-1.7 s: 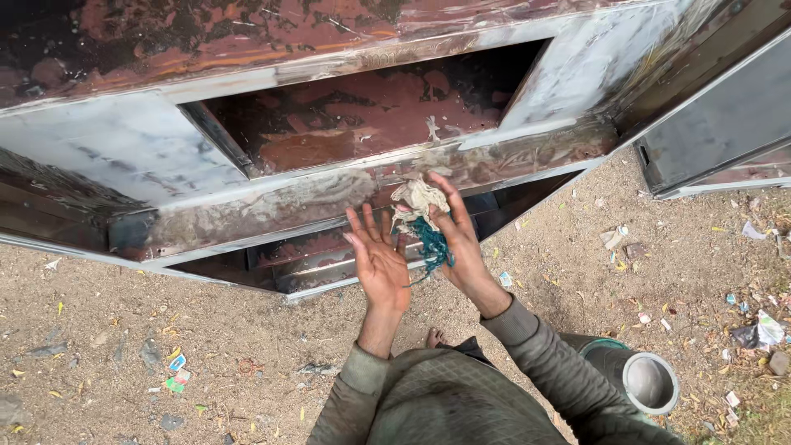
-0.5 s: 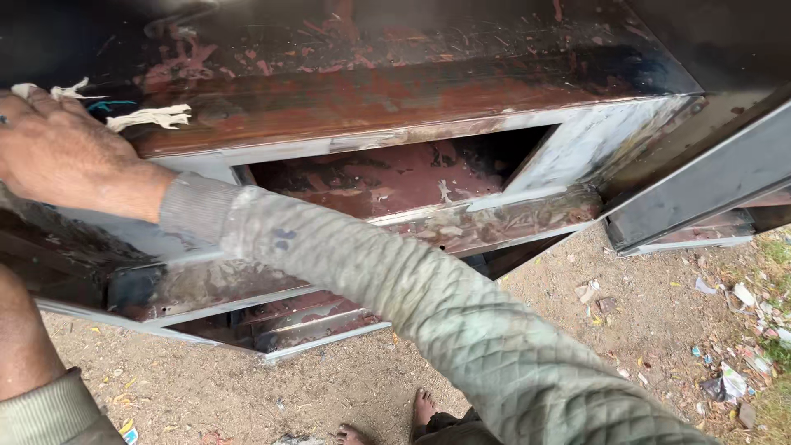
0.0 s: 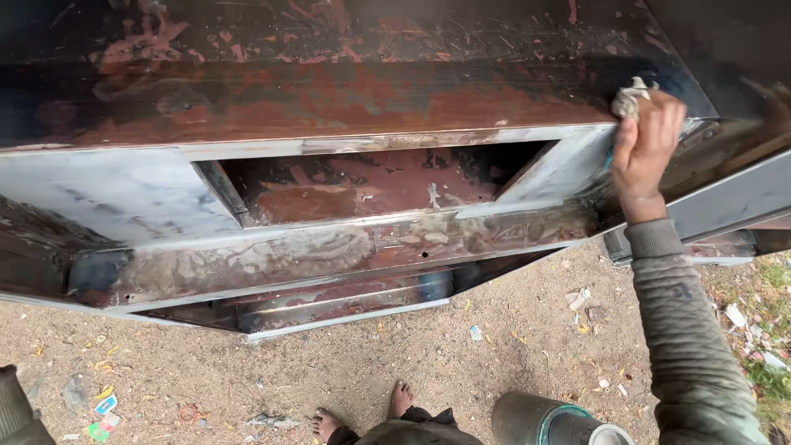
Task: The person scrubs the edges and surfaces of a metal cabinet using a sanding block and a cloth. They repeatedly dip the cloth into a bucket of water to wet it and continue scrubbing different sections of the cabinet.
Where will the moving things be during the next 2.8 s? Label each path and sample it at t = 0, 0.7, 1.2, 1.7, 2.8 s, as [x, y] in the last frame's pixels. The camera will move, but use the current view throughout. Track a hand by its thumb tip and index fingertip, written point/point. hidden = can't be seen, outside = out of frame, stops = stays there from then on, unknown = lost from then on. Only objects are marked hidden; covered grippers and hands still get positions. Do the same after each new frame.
off-white and teal rag bundle: [630, 103] [119, 206] [89, 182] [168, 173] hidden
right hand: [606, 112]/[607, 96] [141, 227]/[78, 218] [114, 227]/[57, 204] [192, 190]/[116, 198] [285, 248]/[259, 224]

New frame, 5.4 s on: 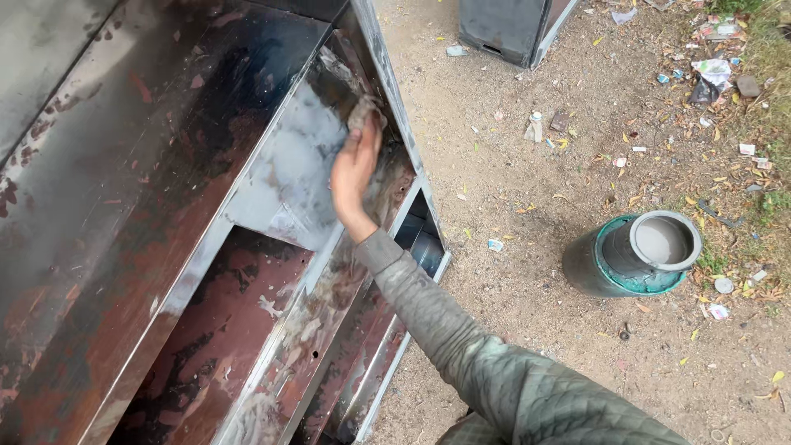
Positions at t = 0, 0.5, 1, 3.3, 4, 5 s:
off-white and teal rag bundle: [365, 115] [367, 153] [312, 214] [192, 441] outside outside
right hand: [354, 120]/[366, 97] [344, 171]/[363, 155] [301, 229]/[309, 198] [233, 419]/[204, 441] outside outside

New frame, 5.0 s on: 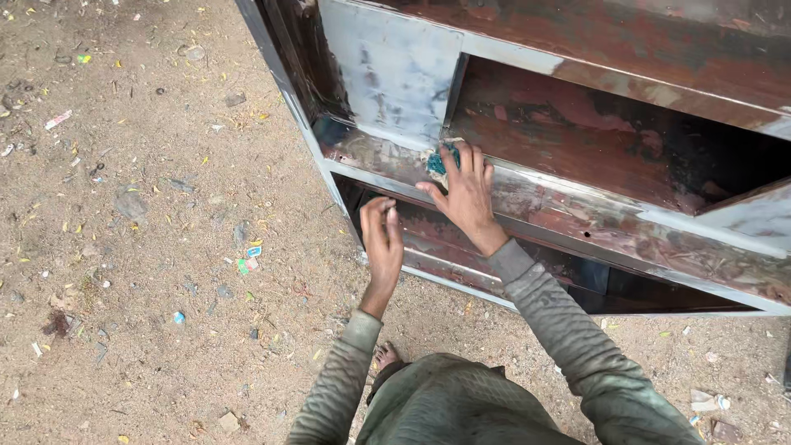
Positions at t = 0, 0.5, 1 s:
off-white and teal rag bundle: [441, 161] [331, 143] hidden
left hand: [391, 214]/[390, 206] [347, 284]/[362, 285] [329, 303]/[340, 305]
right hand: [421, 185]/[440, 152] [345, 163]/[338, 149] [360, 146]/[351, 133]

